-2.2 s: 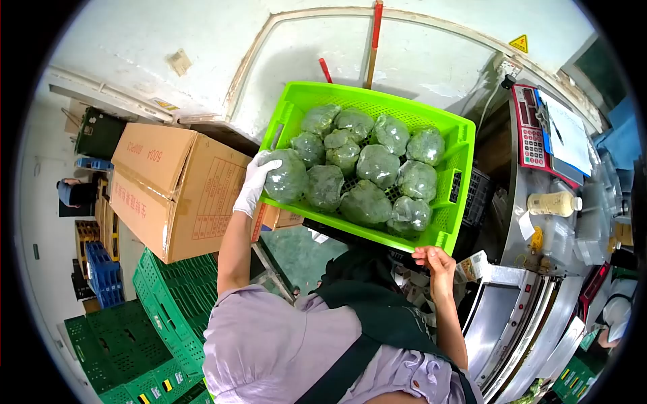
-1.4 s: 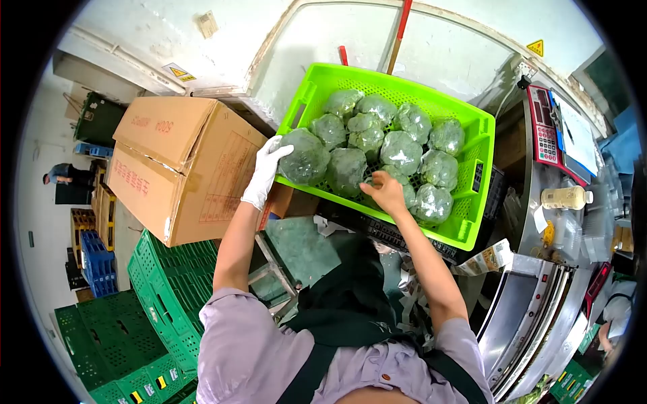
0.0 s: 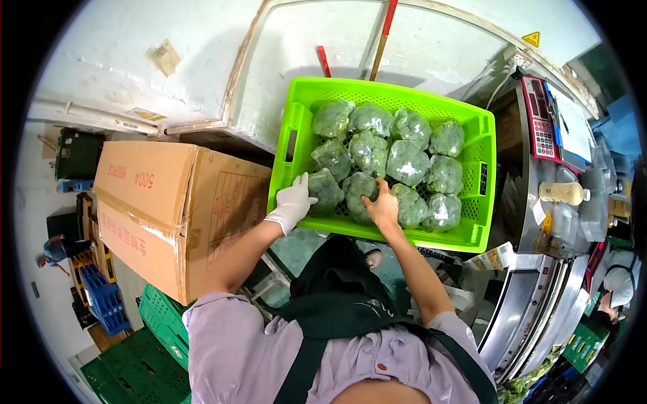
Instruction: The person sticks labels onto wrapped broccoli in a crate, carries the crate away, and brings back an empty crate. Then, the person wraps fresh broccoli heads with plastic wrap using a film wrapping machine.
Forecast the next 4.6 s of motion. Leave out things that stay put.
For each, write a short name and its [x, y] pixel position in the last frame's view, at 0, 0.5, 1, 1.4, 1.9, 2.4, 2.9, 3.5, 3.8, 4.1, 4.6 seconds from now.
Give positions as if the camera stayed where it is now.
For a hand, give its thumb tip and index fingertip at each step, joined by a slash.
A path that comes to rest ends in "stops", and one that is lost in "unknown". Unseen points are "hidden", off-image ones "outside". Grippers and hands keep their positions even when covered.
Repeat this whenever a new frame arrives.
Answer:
strip of labels on backing paper: [492, 259] [492, 259] [492, 259] [490, 258] [482, 254] [477, 277] [387, 292] [335, 248] [340, 253] stops
white and orange label: hidden hidden hidden hidden hidden hidden hidden [467, 171] [458, 140] stops
left hand: [316, 200]/[304, 172] [342, 161]/[335, 138] [334, 132]/[327, 131] [358, 156]/[355, 150] [497, 266]/[500, 244] [484, 278]/[485, 275] [385, 307]/[390, 302] [313, 245]/[323, 243] [317, 249]/[325, 246] [320, 250]/[327, 249] [323, 251]/[330, 251]
right hand: [363, 199]/[380, 180] [362, 202]/[379, 182] [379, 216]/[392, 202] [483, 273]/[495, 272] [461, 278]/[471, 273] [472, 302]/[476, 297] [406, 311]/[404, 307] [483, 167]/[484, 167] [469, 137]/[471, 137] [463, 140]/[466, 139] [465, 141]/[470, 141]

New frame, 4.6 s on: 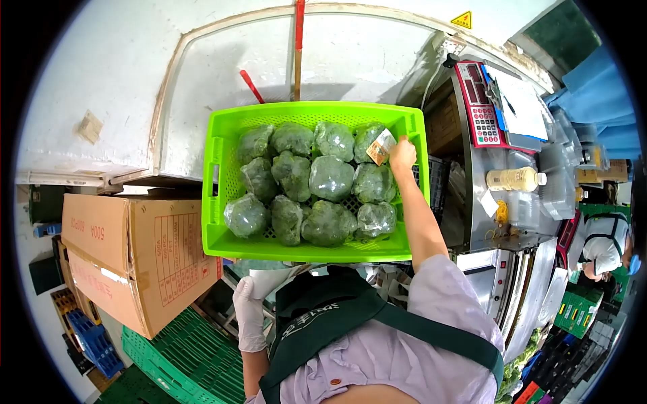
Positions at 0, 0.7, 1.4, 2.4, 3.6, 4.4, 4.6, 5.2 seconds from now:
strip of labels on backing paper: [269, 281] [259, 291] [233, 291] [301, 309] [229, 254] [258, 268] [196, 273] [201, 268]
white and orange label: hidden hidden hidden [299, 278] [332, 133] [338, 138] stops
white and orange label: hidden hidden hidden hidden hidden [286, 194] [294, 119] [287, 128]
left hand: [247, 280]/[254, 280] [241, 280]/[245, 278] [201, 251]/[207, 249] [306, 302]/[302, 287] [242, 273]/[237, 264] [262, 269]/[260, 266] [202, 281]/[202, 282] [207, 279]/[208, 277]
right hand: [394, 144]/[400, 142] [378, 146]/[386, 129] [266, 299]/[261, 291] [310, 267]/[315, 267] [322, 129]/[340, 126] [269, 189]/[277, 190] [286, 116]/[295, 121] [264, 128]/[274, 117]

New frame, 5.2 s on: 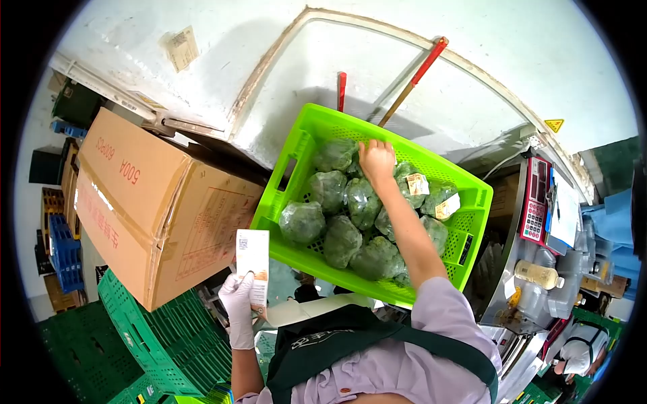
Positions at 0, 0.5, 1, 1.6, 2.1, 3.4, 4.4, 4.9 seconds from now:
strip of labels on backing paper: [253, 268] [299, 271] [311, 280] [231, 283] [273, 274] [307, 273] [296, 273] [281, 265]
white and orange label: hidden hidden [320, 253] [330, 143] stops
white and orange label: hidden hidden hidden hidden hidden hidden [340, 293] [403, 218]
left hand: [247, 275]/[248, 274] [290, 283]/[286, 278] [312, 277]/[308, 270] [235, 290]/[231, 285] [273, 288]/[269, 281] [291, 286]/[291, 282] [282, 264]/[284, 258] [274, 275]/[277, 267]
right hand: [360, 147]/[372, 140] [355, 167]/[368, 156] [328, 250]/[337, 254] [332, 139]/[345, 130] [318, 142]/[331, 135] [448, 227]/[466, 227] [353, 299]/[353, 296] [419, 219]/[433, 218]

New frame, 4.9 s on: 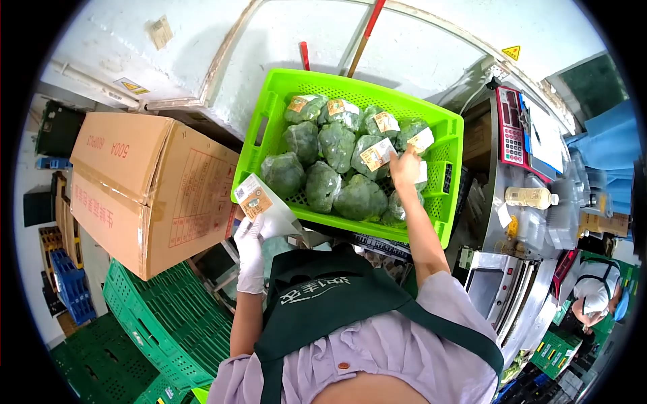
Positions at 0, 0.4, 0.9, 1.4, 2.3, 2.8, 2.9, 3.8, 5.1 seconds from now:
strip of labels on backing paper: [263, 207] [290, 202] [324, 235] [311, 237] [281, 230] [289, 232] [293, 227] [317, 202] [318, 201]
white and orange label: hidden hidden [333, 225] [321, 223] [346, 145] [339, 145] stops
left hand: [258, 217]/[260, 210] [287, 217]/[288, 210] [321, 243]/[317, 207] [305, 234]/[308, 215] [278, 235]/[278, 234] [286, 238]/[285, 239] [291, 232]/[288, 232] [335, 161]/[331, 158] [325, 161]/[328, 160]
right hand: [392, 151]/[406, 149] [364, 154]/[384, 139] [324, 236]/[327, 222] [310, 231]/[313, 221] [351, 141]/[366, 132] [317, 146]/[337, 127] [318, 147]/[337, 126] [349, 157]/[365, 130] [347, 132]/[350, 122]

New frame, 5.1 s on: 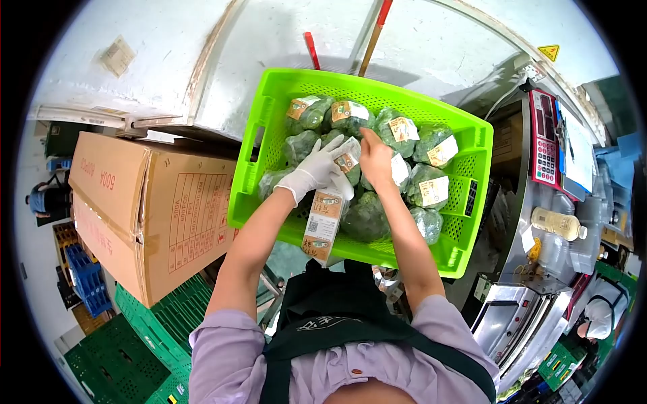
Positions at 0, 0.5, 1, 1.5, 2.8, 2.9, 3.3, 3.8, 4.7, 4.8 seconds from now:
strip of labels on backing paper: [322, 224] [313, 226] [307, 276] [293, 312] [262, 284] [263, 283] [267, 278] [273, 271] [270, 279] [271, 279]
white and orange label: hidden hidden hidden [298, 303] [302, 152] [309, 148] [301, 153] stops
left hand: [331, 178]/[334, 176] [300, 230]/[301, 212] [301, 273]/[305, 274] [290, 314]/[290, 307] [260, 296]/[262, 288] [261, 295]/[263, 288] [264, 288]/[266, 282] [271, 282]/[274, 277] [268, 292]/[270, 288] [268, 292]/[270, 288]
right hand: [356, 146]/[359, 132] [361, 150]/[357, 138] [310, 266]/[313, 245] [295, 314]/[297, 295] [300, 147]/[312, 134] [303, 148]/[316, 131] [300, 147]/[310, 132] [278, 159]/[285, 140] [310, 165]/[298, 144] [312, 163]/[299, 142]

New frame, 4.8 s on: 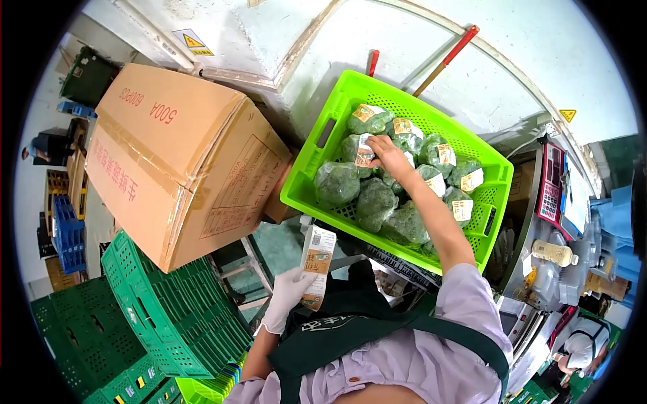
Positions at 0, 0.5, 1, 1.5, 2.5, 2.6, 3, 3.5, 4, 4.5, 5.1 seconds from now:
strip of labels on backing paper: [316, 264] [345, 282] [385, 281] [381, 272] [390, 296] [383, 297] [374, 300] [347, 279] [345, 276] [349, 275] [375, 278]
white and orange label: hidden [354, 269] [471, 246] [453, 252] stops
white and orange label: hidden hidden hidden hidden [396, 294] [389, 295] [380, 295] [428, 226] [417, 217] [413, 224] [427, 232]
left hand: [313, 276]/[312, 273] [337, 274]/[333, 253] [370, 289]/[368, 280] [374, 282]/[369, 275] [390, 304]/[399, 272] [387, 293]/[389, 277] [374, 297]/[378, 284] [337, 292]/[334, 285] [336, 288]/[331, 282] [339, 287]/[334, 282] [363, 292]/[359, 282]
right hand: [373, 164]/[368, 142] [360, 260]/[360, 255] [476, 243]/[478, 248] [456, 244]/[475, 242] [405, 296]/[405, 293] [400, 294]/[403, 290] [386, 302]/[388, 294] [436, 227]/[437, 229] [421, 216]/[428, 221] [421, 223]/[442, 214] [416, 243]/[409, 227]

